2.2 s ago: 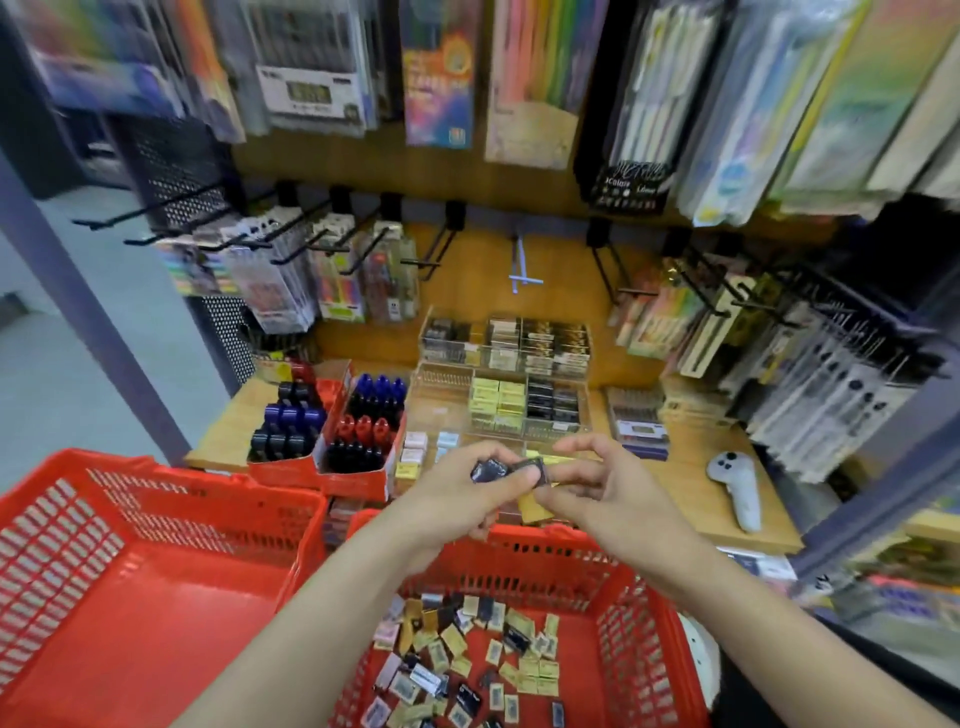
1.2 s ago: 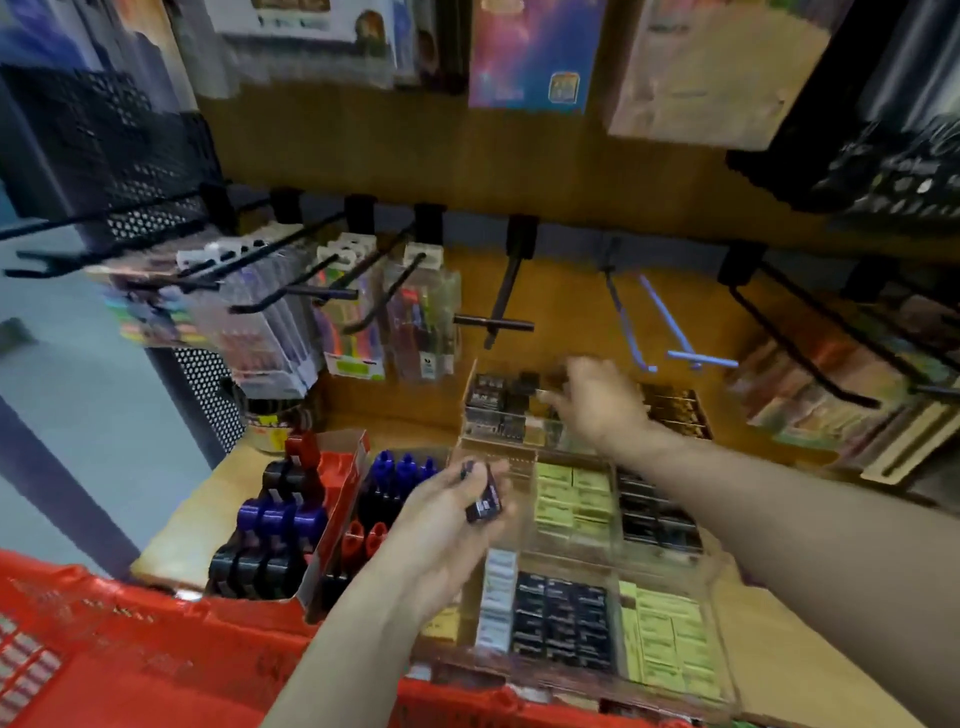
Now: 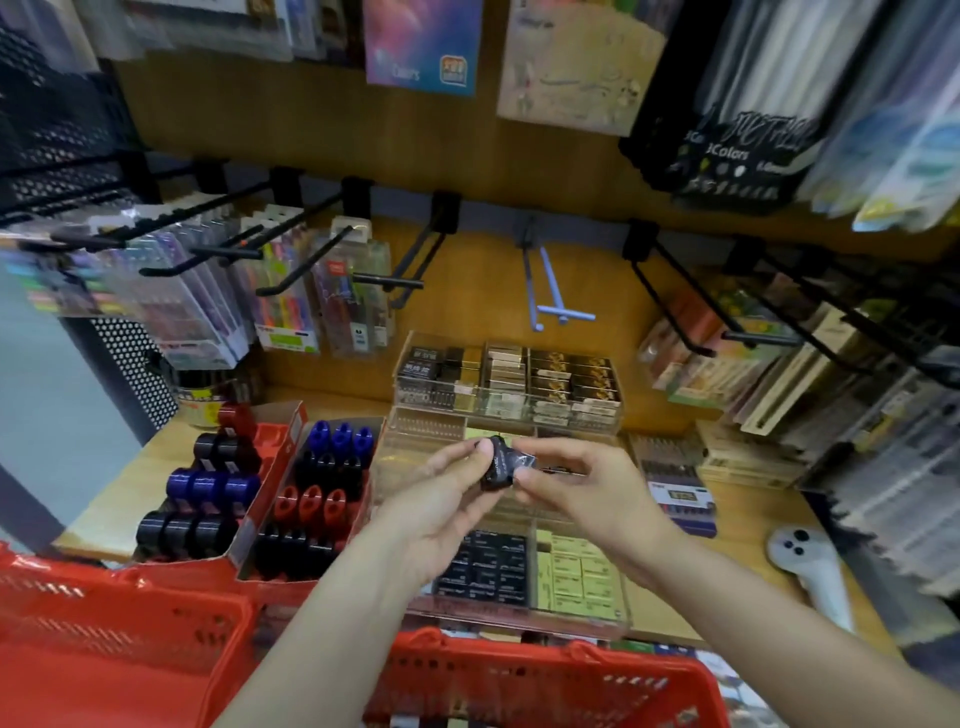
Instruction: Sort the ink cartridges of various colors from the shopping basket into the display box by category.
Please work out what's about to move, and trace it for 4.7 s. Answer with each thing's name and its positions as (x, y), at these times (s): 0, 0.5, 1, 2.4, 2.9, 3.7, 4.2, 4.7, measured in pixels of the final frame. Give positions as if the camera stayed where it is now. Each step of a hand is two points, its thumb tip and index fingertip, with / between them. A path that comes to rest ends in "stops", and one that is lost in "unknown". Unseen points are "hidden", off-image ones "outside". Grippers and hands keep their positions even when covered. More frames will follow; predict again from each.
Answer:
black small box: (497, 464) (503, 469) (540, 485) (560, 474) (589, 451) hidden hidden hidden
black patterned small box: (519, 462) (621, 481) (585, 470) hidden hidden hidden hidden hidden
left hand: (497, 453)/(494, 441) (515, 488)/(498, 462) (556, 453)/(572, 455) (562, 494)/(565, 460) (578, 543)/(572, 473) (543, 589)/(560, 563) outside outside
right hand: (515, 476)/(508, 443) (623, 484)/(629, 455) (597, 488)/(597, 438) (573, 494)/(569, 452) (593, 451)/(601, 426) (587, 532)/(579, 523) outside outside

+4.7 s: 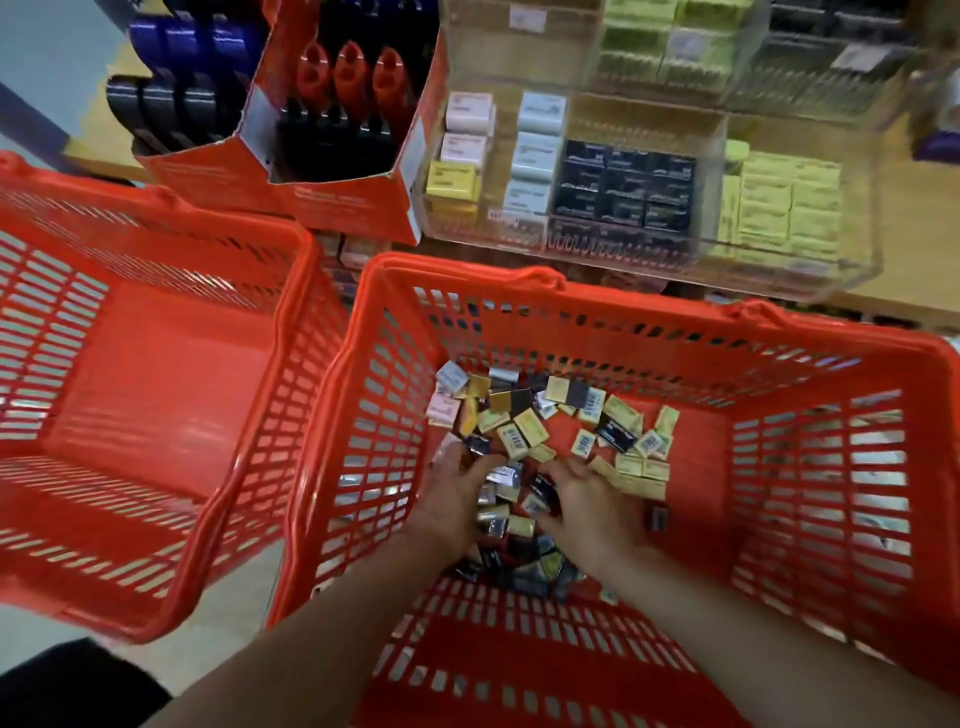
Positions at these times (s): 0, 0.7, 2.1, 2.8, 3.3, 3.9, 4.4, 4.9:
yellow small box: hidden hidden (598, 457) outside hidden hidden outside outside
yellow small box: hidden hidden (515, 439) (812, 285) outside outside (863, 15) outside
yellow small box: hidden hidden hidden hidden (846, 179) (843, 343) (702, 37) outside
dark small box with white edge: hidden (516, 486) (633, 475) hidden outside hidden outside outside
left hand: (488, 529)/(503, 458) (498, 516)/(510, 457) (535, 435)/(507, 438) outside/(923, 152) unknown
right hand: (528, 501)/(535, 463) (512, 494)/(518, 471) (599, 460)/(610, 483) outside unknown

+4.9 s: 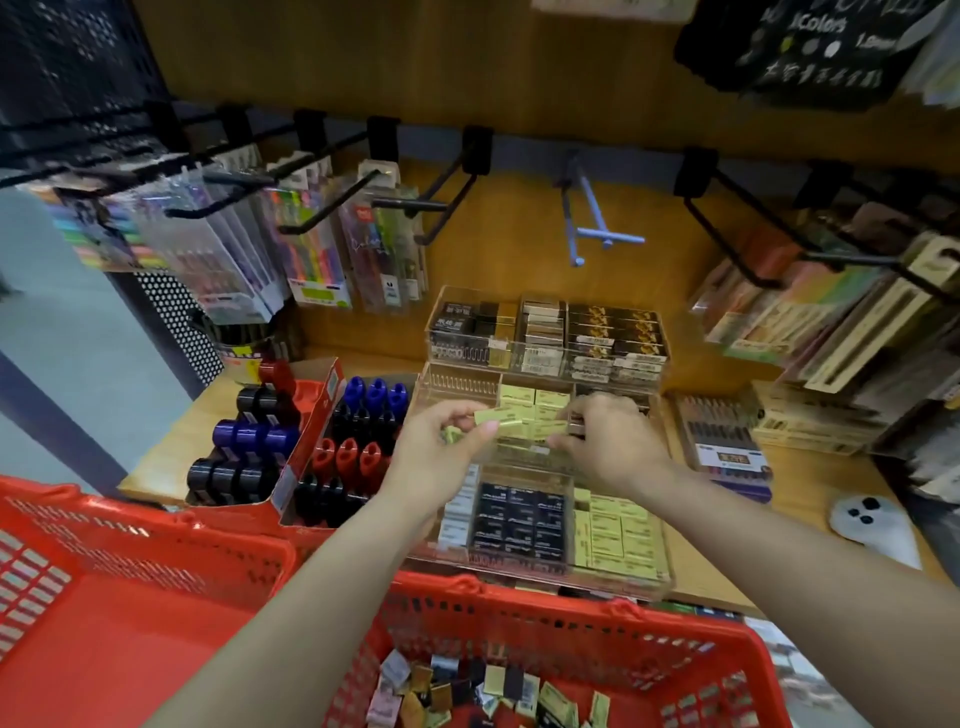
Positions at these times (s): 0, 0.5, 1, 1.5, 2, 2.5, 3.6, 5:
yellow small box: (495, 419) (492, 430) (523, 393) (527, 389) hidden hidden hidden hidden
yellow small box: (453, 434) (449, 445) (484, 431) (516, 418) (545, 406) (549, 403) (550, 403) (520, 390)
dark small box with white edge: (607, 445) (572, 413) (603, 425) (625, 421) (658, 428) (663, 418) (623, 443) hidden
left hand: (493, 419)/(492, 404) (487, 429)/(485, 413) (524, 395)/(518, 375) (521, 377)/(514, 361) (571, 413)/(558, 391) (547, 405)/(537, 403) (555, 418)/(544, 387) (512, 389)/(516, 369)
right hand: (545, 433)/(561, 413) (545, 437)/(559, 412) (597, 422)/(591, 398) (618, 429)/(625, 402) (650, 430)/(659, 416) (655, 422)/(665, 410) (622, 441)/(624, 431) (549, 410)/(571, 389)

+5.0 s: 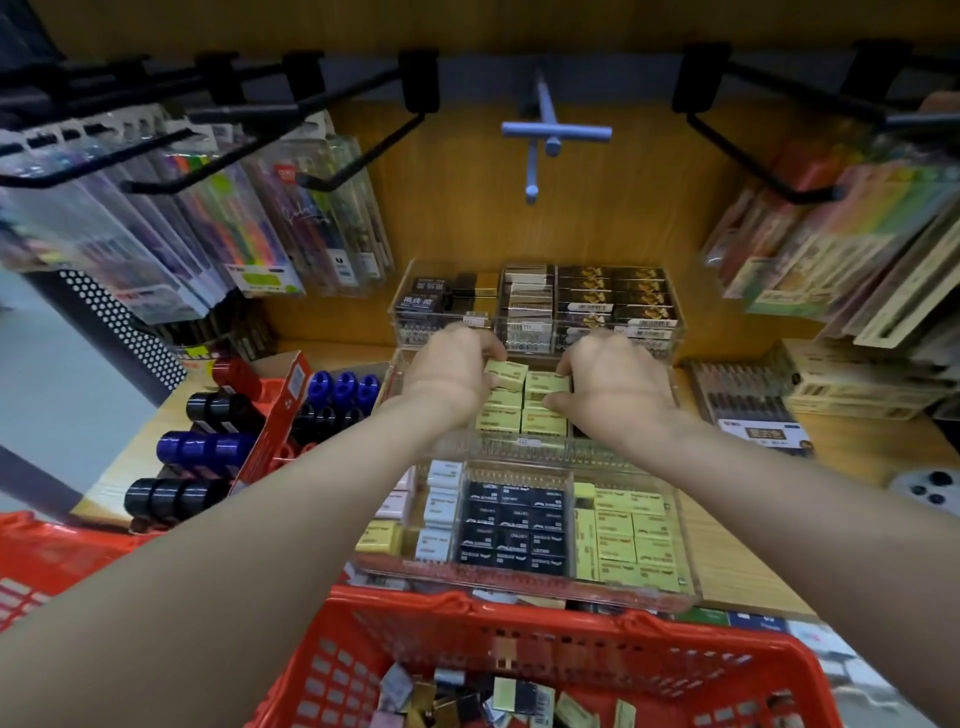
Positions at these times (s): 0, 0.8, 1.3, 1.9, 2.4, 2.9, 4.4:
dark small box with white edge: hidden (642, 425) (601, 353) (524, 284) hidden hidden hidden
left hand: (496, 372)/(500, 349) (529, 505)/(520, 418) (508, 421)/(494, 353) (515, 365)/(481, 305) (511, 386)/(484, 308) outside outside
right hand: (539, 393)/(565, 367) (664, 430)/(659, 418) (592, 363)/(598, 339) (533, 286)/(530, 285) (524, 307)/(515, 286) outside (473, 714)/(436, 656)

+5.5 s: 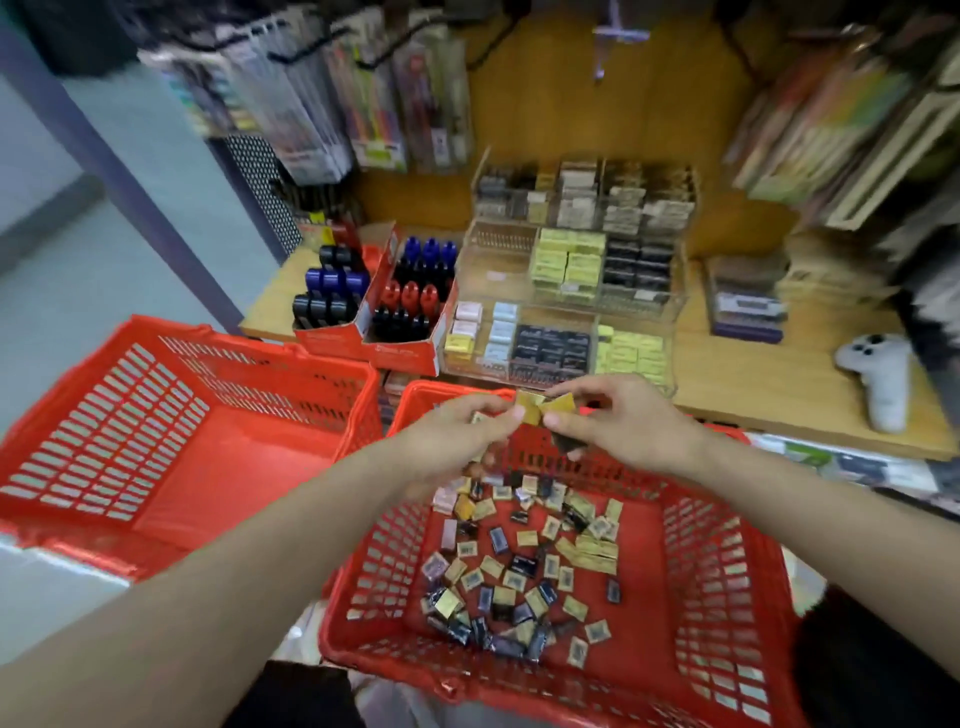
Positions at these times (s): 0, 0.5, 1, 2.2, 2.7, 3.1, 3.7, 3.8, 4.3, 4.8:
gold and black small box: (561, 417) (646, 321) (673, 263) (575, 230) (554, 162) (538, 180) hidden hidden hidden (541, 179)
gold and black small box: (528, 407) (599, 314) hidden hidden hidden hidden hidden hidden hidden hidden
yellow small box: (482, 423) (547, 336) (607, 277) (515, 230) (479, 245) (479, 246) (479, 251) (479, 251) (480, 250) (506, 234)
left hand: (526, 405)/(521, 414) (599, 287)/(615, 303) (678, 272)/(668, 250) (559, 219)/(564, 214) (511, 245)/(506, 232) (496, 260)/(497, 226) (490, 262)/(497, 232) (492, 262)/(498, 233) (494, 261)/(499, 231) (508, 224)/(512, 207)
right hand: (540, 418)/(539, 402) (655, 337)/(645, 297) (662, 291)/(656, 257) (566, 258)/(562, 206) (546, 177)/(553, 164) (529, 185)/(544, 166) (540, 193)/(514, 179) (543, 192)/(514, 175) (558, 195)/(525, 162) (536, 248)/(539, 227)

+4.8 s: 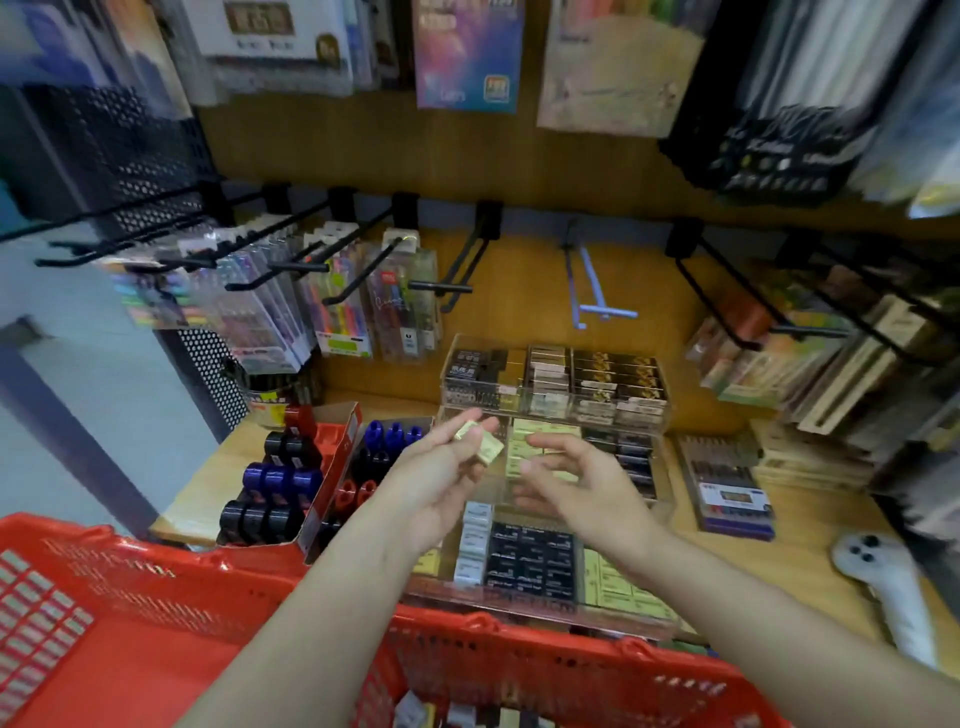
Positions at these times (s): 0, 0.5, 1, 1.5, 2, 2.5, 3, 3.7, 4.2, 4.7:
yellow small box: (482, 443) (554, 479) (527, 433) (538, 440) hidden hidden hidden hidden hidden hidden
gold and black small box: (519, 727) (519, 727) (519, 727) (519, 727) (519, 727) (519, 727) (519, 727) (519, 727) (517, 725) outside
left hand: (484, 435)/(487, 412) (562, 468)/(547, 470) (492, 516)/(487, 454) (487, 519)/(491, 456) outside/(500, 720) outside outside outside outside outside
right hand: (517, 467)/(518, 440) (559, 477)/(559, 469) (533, 440)/(522, 427) (537, 451)/(534, 434) outside/(606, 727) outside outside outside outside/(521, 715) outside

